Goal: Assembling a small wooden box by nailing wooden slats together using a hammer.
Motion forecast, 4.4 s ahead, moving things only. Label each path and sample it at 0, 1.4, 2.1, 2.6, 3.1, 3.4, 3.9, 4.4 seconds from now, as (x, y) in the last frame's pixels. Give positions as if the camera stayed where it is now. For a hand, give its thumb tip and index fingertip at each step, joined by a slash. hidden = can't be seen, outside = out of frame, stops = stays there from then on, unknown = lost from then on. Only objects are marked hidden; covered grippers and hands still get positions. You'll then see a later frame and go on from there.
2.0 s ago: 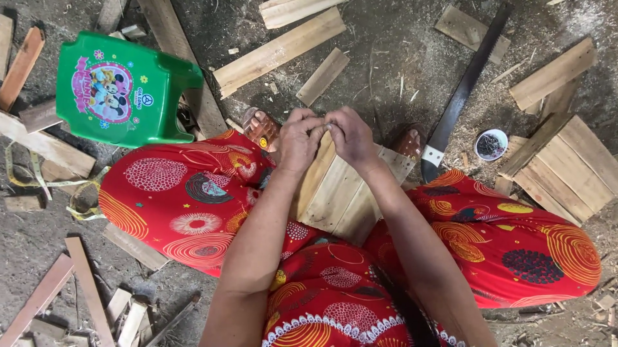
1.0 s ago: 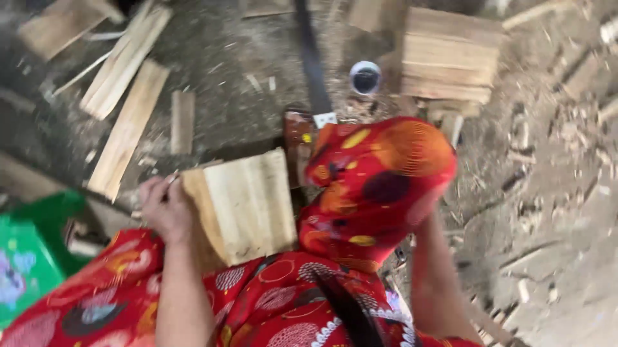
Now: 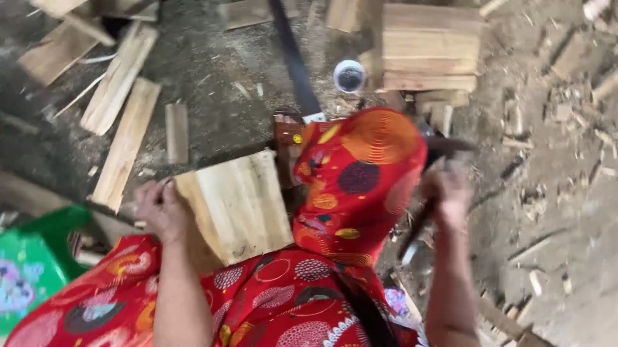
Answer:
wooden slat panel: (232, 212) (228, 215) (229, 216) (222, 219) (228, 219) (219, 222) (232, 219) (226, 216)
black claw hammer: (430, 193) (215, 189) (230, 186) (208, 190) (175, 210) (202, 201) (217, 199) (237, 189)
left hand: (170, 183)/(169, 183) (184, 176)/(183, 174) (181, 178)/(180, 168) (170, 177)/(179, 167) (175, 173)/(182, 164) (169, 177)/(178, 167) (180, 171)/(185, 163) (186, 187)/(177, 167)
right hand: (430, 179)/(429, 185) (196, 201)/(187, 166) (201, 192)/(201, 167) (189, 197)/(181, 165) (157, 222)/(158, 205) (184, 215)/(180, 186) (195, 209)/(193, 170) (229, 198)/(222, 157)

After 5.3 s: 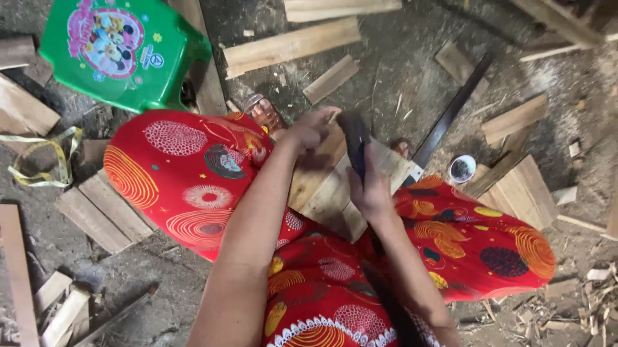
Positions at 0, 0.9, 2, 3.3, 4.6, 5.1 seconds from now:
black claw hammer: (359, 159) (362, 158) (378, 176) (367, 158) (380, 159) (375, 164)
left hand: (342, 122)/(349, 107) (337, 122)/(347, 105) (327, 136)/(331, 106) (332, 118)/(339, 110) (330, 132)/(344, 103) (333, 131)/(340, 110)
right hand: (344, 169)/(360, 142) (347, 167)/(361, 147) (364, 170)/(350, 149) (356, 171)/(361, 136) (368, 171)/(375, 135) (371, 175)/(372, 146)

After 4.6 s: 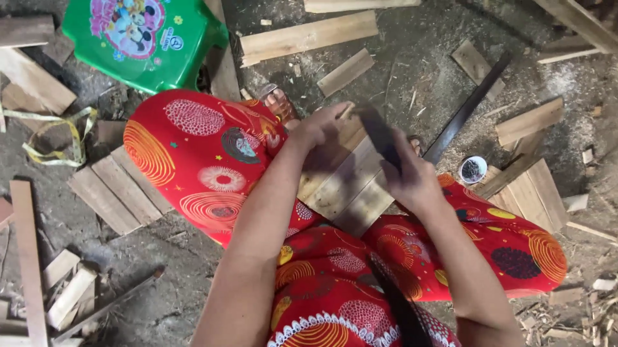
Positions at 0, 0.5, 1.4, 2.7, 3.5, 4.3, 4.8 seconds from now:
wooden slat panel: (348, 175) (346, 174) (346, 175) (343, 183) (349, 166) (359, 167) (368, 158)
black claw hammer: (391, 154) (386, 159) (399, 151) (372, 159) (418, 146) (463, 165) (507, 179)
left hand: (342, 127)/(357, 99) (345, 126)/(352, 106) (348, 130)/(353, 113) (350, 118)/(354, 106) (353, 120)/(360, 102) (351, 110)/(351, 96) (357, 103)/(358, 89)
right hand: (379, 166)/(388, 130) (382, 170)/(384, 141) (384, 169)/(395, 153) (367, 162)/(377, 131) (405, 157)/(418, 125) (454, 172)/(474, 141) (496, 189)/(522, 165)

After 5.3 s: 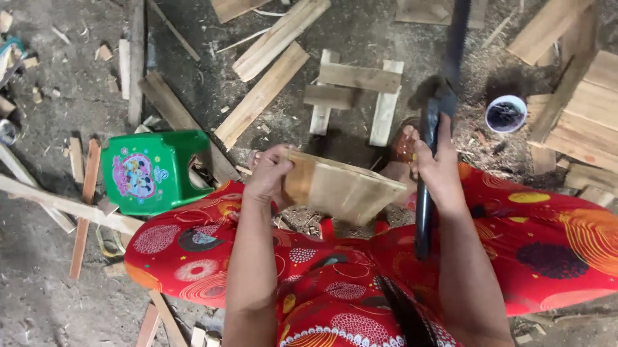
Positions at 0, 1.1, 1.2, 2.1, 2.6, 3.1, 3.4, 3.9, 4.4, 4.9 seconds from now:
wooden slat panel: (340, 187) (300, 196) (288, 212) (312, 216) (316, 199) (320, 207) (327, 209) (327, 212) (321, 216) (330, 211)
black claw hammer: (428, 164) (347, 157) (340, 143) (350, 180) (362, 165) (367, 183) (354, 176) (378, 196) (355, 190) (361, 193)
left hand: (294, 162)/(295, 150) (257, 140)/(279, 142) (262, 138)/(288, 146) (288, 137)/(313, 153) (258, 134)/(286, 139) (276, 150)/(288, 169) (286, 154)/(302, 170) (278, 152)/(299, 168) (269, 153)/(289, 173) (291, 149)/(304, 161)
right hand: (424, 143)/(435, 114) (332, 159)/(342, 131) (344, 153)/(341, 113) (349, 188)/(345, 143) (372, 195)/(370, 169) (369, 210)/(373, 207) (357, 210)/(359, 194) (376, 213)/(375, 195) (363, 213)/(353, 181) (342, 176)/(347, 152)

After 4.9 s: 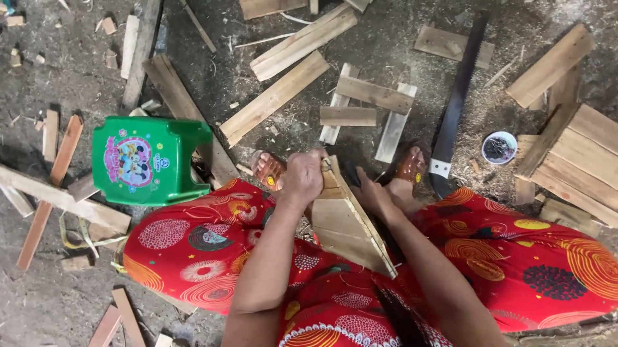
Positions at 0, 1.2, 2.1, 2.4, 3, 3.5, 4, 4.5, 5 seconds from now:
wooden slat panel: (348, 222) (355, 218) (223, 195) (226, 191) (253, 188) (320, 216) (329, 208) (334, 191) (344, 185)
black claw hammer: (372, 207) hidden (365, 243) stops
H-shaped wooden slat frame: (370, 104) (370, 104) (370, 104) (373, 93) (372, 100) (358, 137) (358, 145) (366, 140) (366, 140)
left hand: (316, 156)/(325, 169) (347, 177)/(333, 183) (118, 144)/(157, 157) (131, 142)/(173, 158) (166, 136)/(204, 161) (292, 151)/(291, 165) (314, 127)/(319, 128) (308, 121)/(313, 125) (308, 126)/(310, 127)
right hand: (350, 188)/(356, 165) (367, 152)/(358, 136) (353, 149)/(344, 143) (388, 86)/(381, 78) (369, 104)/(374, 107) (351, 133)/(353, 132) (345, 145)/(346, 147) (398, 186)/(389, 193) (398, 162)/(397, 156)

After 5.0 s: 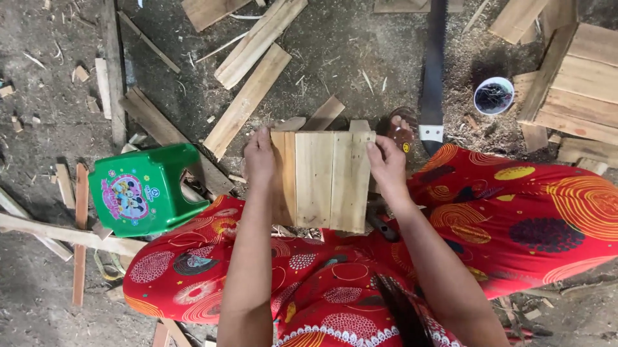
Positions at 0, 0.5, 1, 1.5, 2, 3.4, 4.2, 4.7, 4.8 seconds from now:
wooden slat panel: (321, 180) (322, 190) (321, 183) (322, 183) (323, 183) (322, 201) (316, 238) (306, 233) (306, 232)
H-shaped wooden slat frame: (323, 128) (323, 128) (323, 128) (323, 128) (323, 128) (323, 128) (323, 128) (327, 162) (324, 160)
left hand: (269, 129)/(275, 129) (269, 150)/(272, 136) (270, 146)/(275, 132) (269, 151)/(271, 132) (253, 128)/(261, 125) (336, 224)/(343, 213) (307, 236)/(314, 221) (279, 228)/(287, 212) (278, 226)/(285, 209)
right hand: (371, 144)/(369, 138) (373, 158)/(375, 152) (376, 160)/(371, 152) (380, 165)/(374, 159) (370, 156)/(363, 154) (366, 200)/(359, 201) (409, 119)/(414, 112) (372, 180)/(348, 154) (370, 189)/(346, 157)

